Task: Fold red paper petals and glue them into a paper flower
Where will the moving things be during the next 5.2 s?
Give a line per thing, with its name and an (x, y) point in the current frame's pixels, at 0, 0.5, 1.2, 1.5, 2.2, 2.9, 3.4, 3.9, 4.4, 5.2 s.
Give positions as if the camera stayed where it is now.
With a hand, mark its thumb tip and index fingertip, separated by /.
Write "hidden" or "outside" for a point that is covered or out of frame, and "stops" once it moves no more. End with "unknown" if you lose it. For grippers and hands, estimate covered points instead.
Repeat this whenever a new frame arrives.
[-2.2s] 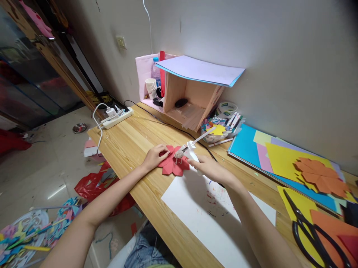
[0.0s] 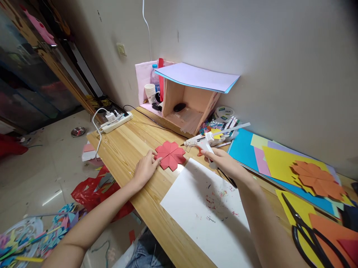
large red paper flower: (169, 155) (171, 155) (169, 155) (169, 155) (170, 155) (170, 155) (174, 161) stops
white hot glue gun: (202, 142) (192, 146) (182, 148) (182, 148) (185, 148) (191, 144) (196, 142) (195, 146) (195, 147) (187, 151)
left hand: (162, 159)/(158, 157) (167, 155)/(164, 156) (163, 152)/(164, 155) (163, 153)/(164, 155) (166, 153)/(165, 155) (164, 148)/(162, 145) (164, 160)/(157, 163) (172, 161)/(170, 161) (170, 161)/(168, 165) (167, 157)/(168, 159)
right hand: (202, 151)/(204, 159) (191, 154)/(189, 159) (181, 156)/(183, 162) (181, 156)/(183, 162) (183, 155)/(183, 162) (191, 151)/(188, 157) (195, 150)/(194, 156) (194, 154)/(192, 159) (193, 155)/(190, 159) (186, 159)/(187, 167)

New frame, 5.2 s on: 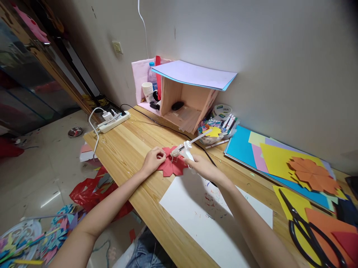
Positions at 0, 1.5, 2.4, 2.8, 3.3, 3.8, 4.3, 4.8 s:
large red paper flower: (171, 162) (172, 161) (172, 160) (173, 163) (173, 147) (173, 149) stops
white hot glue gun: (185, 150) (187, 150) (207, 138) (211, 136) (203, 136) (196, 139) stops
left hand: (166, 156)/(166, 158) (170, 158)/(169, 159) (167, 153)/(165, 146) (168, 157)/(165, 150) (168, 140)/(169, 139) (169, 140)/(171, 141) (168, 139)/(171, 139) (169, 141)/(171, 143)
right hand: (184, 158)/(185, 166) (186, 159)/(189, 167) (207, 147)/(207, 155) (210, 144)/(208, 152) (204, 141)/(207, 153) (196, 144)/(195, 154) (196, 145)/(191, 153) (197, 147)/(199, 159)

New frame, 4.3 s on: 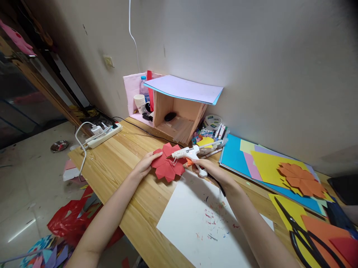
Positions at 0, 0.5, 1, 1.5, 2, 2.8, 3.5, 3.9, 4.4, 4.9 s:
large red paper flower: (168, 162) (168, 165) (169, 164) (169, 165) (168, 164) (167, 163) (151, 196) (184, 172) (246, 188) (244, 192)
white hot glue gun: (190, 153) (191, 154) (191, 154) (189, 155) (188, 157) (189, 159) (163, 149) (152, 145) stops
left hand: (163, 153)/(166, 153) (164, 155)/(167, 156) (164, 155)/(167, 156) (164, 155)/(168, 156) (163, 154)/(166, 155) (163, 154)/(166, 154) (148, 178)/(153, 180) (177, 163)/(180, 162) (248, 190)/(239, 182) (244, 194)/(238, 187)
right hand: (192, 159)/(187, 168) (194, 162)/(196, 174) (192, 160)/(191, 171) (191, 162)/(192, 173) stops

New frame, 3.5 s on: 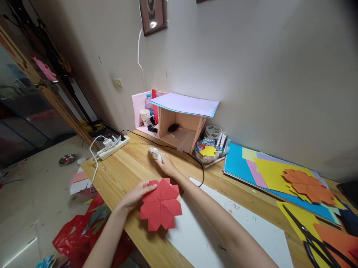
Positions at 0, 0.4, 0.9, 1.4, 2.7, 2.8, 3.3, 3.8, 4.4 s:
large red paper flower: (161, 203) (190, 179) (250, 194) (249, 198) (256, 199) (257, 197) (255, 198) (256, 197) (259, 196)
white hot glue gun: (169, 158) (159, 154) stops
left hand: (157, 185)/(161, 187) (183, 170)/(185, 170) (252, 195)/(244, 188) (250, 199)/(243, 193) (246, 191)/(245, 188) (242, 188)/(241, 187) (244, 193)/(237, 193) (238, 184)/(235, 185) (239, 189)/(234, 191)

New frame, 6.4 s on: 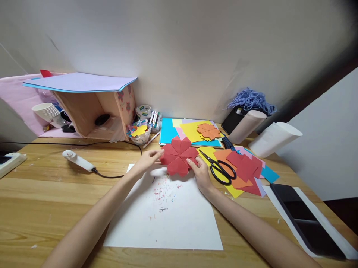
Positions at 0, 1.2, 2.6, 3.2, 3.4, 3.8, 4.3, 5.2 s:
large red paper flower: (179, 156) (175, 163) (175, 164) (172, 166) (173, 166) (171, 165) (177, 165) (176, 166)
left hand: (164, 151)/(166, 155) (175, 164)/(171, 160) (176, 164)/(172, 159) (173, 164)/(168, 160) (172, 163)/(169, 159) (171, 162)/(169, 158) (171, 160)/(174, 159) (166, 157)/(173, 157)
right hand: (189, 160)/(186, 156) (181, 168)/(180, 167) (181, 167)/(179, 168) (183, 164)/(181, 170) (187, 163)/(185, 170) (187, 159)/(183, 169) (213, 131)/(218, 129) (214, 134)/(217, 130)

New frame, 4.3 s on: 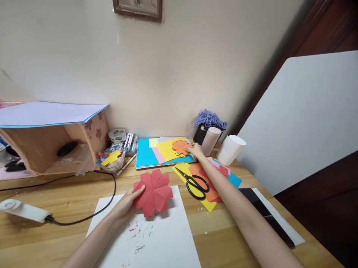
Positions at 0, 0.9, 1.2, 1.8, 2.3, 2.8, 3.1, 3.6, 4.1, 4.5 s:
large red paper flower: (153, 191) (152, 192) (153, 198) (150, 201) (150, 202) (152, 201) (153, 201) (150, 192) (149, 188) (147, 185)
orange paper flower: (181, 147) (173, 154) (167, 173) (152, 202) (151, 202) (151, 202) (150, 202) (148, 193) (146, 189) (145, 185)
left hand: (145, 187)/(150, 184) (141, 185)/(149, 182) (144, 195)/(149, 188) (141, 185)/(150, 187) (140, 185)/(150, 187) (146, 194)/(152, 191) (146, 194)/(152, 192) (145, 191)/(147, 183) (144, 188)/(144, 181) (142, 186)/(142, 179)
right hand: (186, 148)/(190, 146) (182, 154)/(186, 149) (178, 169)/(177, 162) (162, 192)/(163, 185) (162, 193)/(164, 185) (163, 188)/(164, 180) (163, 190)/(164, 188) (162, 186)/(161, 189) (161, 201)/(162, 204) (166, 194)/(167, 196)

